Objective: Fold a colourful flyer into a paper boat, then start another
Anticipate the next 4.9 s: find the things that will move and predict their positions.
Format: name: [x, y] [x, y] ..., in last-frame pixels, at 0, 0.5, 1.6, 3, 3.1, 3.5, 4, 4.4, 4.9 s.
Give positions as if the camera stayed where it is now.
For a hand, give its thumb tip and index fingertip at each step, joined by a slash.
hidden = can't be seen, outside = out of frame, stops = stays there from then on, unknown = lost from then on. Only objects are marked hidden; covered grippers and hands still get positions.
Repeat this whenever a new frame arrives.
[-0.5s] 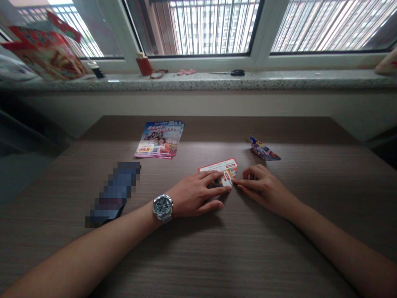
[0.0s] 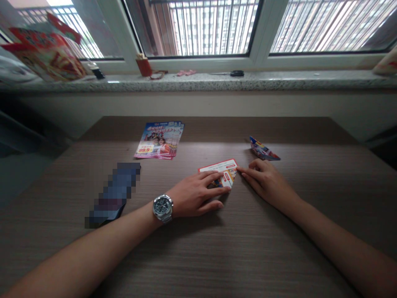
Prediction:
colourful flyer folded into a pointed hat shape: [221, 173] [224, 174] [229, 181] [228, 186] stops
left hand: [222, 206]/[230, 190] [223, 206]/[231, 190] [225, 216]/[236, 201] [216, 188]/[216, 176] [216, 187]/[215, 177] [217, 189]/[216, 180] [218, 188]/[224, 179] [219, 189]/[224, 183] [221, 197]/[229, 188]
right hand: [245, 176]/[237, 169] [246, 177]/[239, 173] [239, 185]/[235, 170] [236, 188]/[232, 171] [237, 187]/[232, 171] [237, 187]/[233, 171] [237, 189]/[234, 182] [237, 194]/[227, 184] [239, 198]/[228, 187]

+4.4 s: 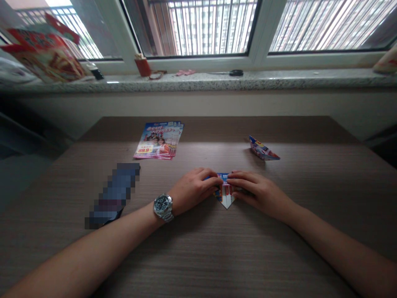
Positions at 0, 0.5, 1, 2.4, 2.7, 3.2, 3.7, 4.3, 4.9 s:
colourful flyer folded into a pointed hat shape: [226, 186] [227, 186] [226, 187] [228, 185] [227, 184] [226, 179] [234, 193] stops
left hand: [218, 188]/[223, 183] [220, 197]/[228, 187] [220, 203]/[229, 191] [222, 210]/[234, 192] [222, 211]/[232, 193] [219, 196]/[223, 184] [221, 204]/[232, 189] [221, 208]/[231, 195] [219, 203]/[229, 191]
right hand: [236, 193]/[226, 183] [239, 197]/[227, 186] [238, 202]/[226, 193] [242, 204]/[228, 192] [242, 204]/[228, 192] [240, 206]/[228, 187] [242, 202]/[229, 187] [241, 205]/[228, 189] [242, 208]/[228, 193]

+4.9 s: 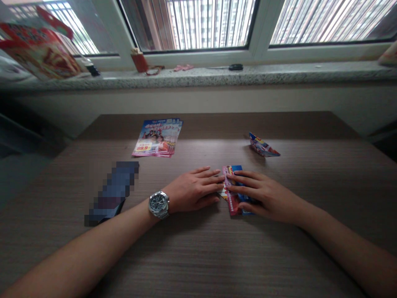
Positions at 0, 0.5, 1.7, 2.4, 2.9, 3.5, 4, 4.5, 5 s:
right hand: [241, 205]/[227, 190] [241, 204]/[227, 188] [241, 201]/[228, 187] [240, 199]/[227, 187] [240, 191]/[229, 184] [235, 184]/[234, 184] [233, 182]/[234, 184] [232, 171]/[233, 173] [230, 164]/[231, 165]

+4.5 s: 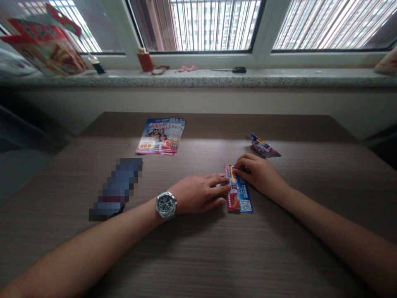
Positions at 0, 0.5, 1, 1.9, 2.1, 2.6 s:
left hand: [224, 202]/[232, 189] [224, 202]/[232, 189] [223, 195]/[230, 185] [221, 192]/[229, 183] stops
right hand: [235, 169]/[236, 171] [233, 162]/[235, 164] [233, 165]/[234, 167] [234, 181]/[237, 183] [235, 187]/[237, 188] [237, 203]/[236, 203]

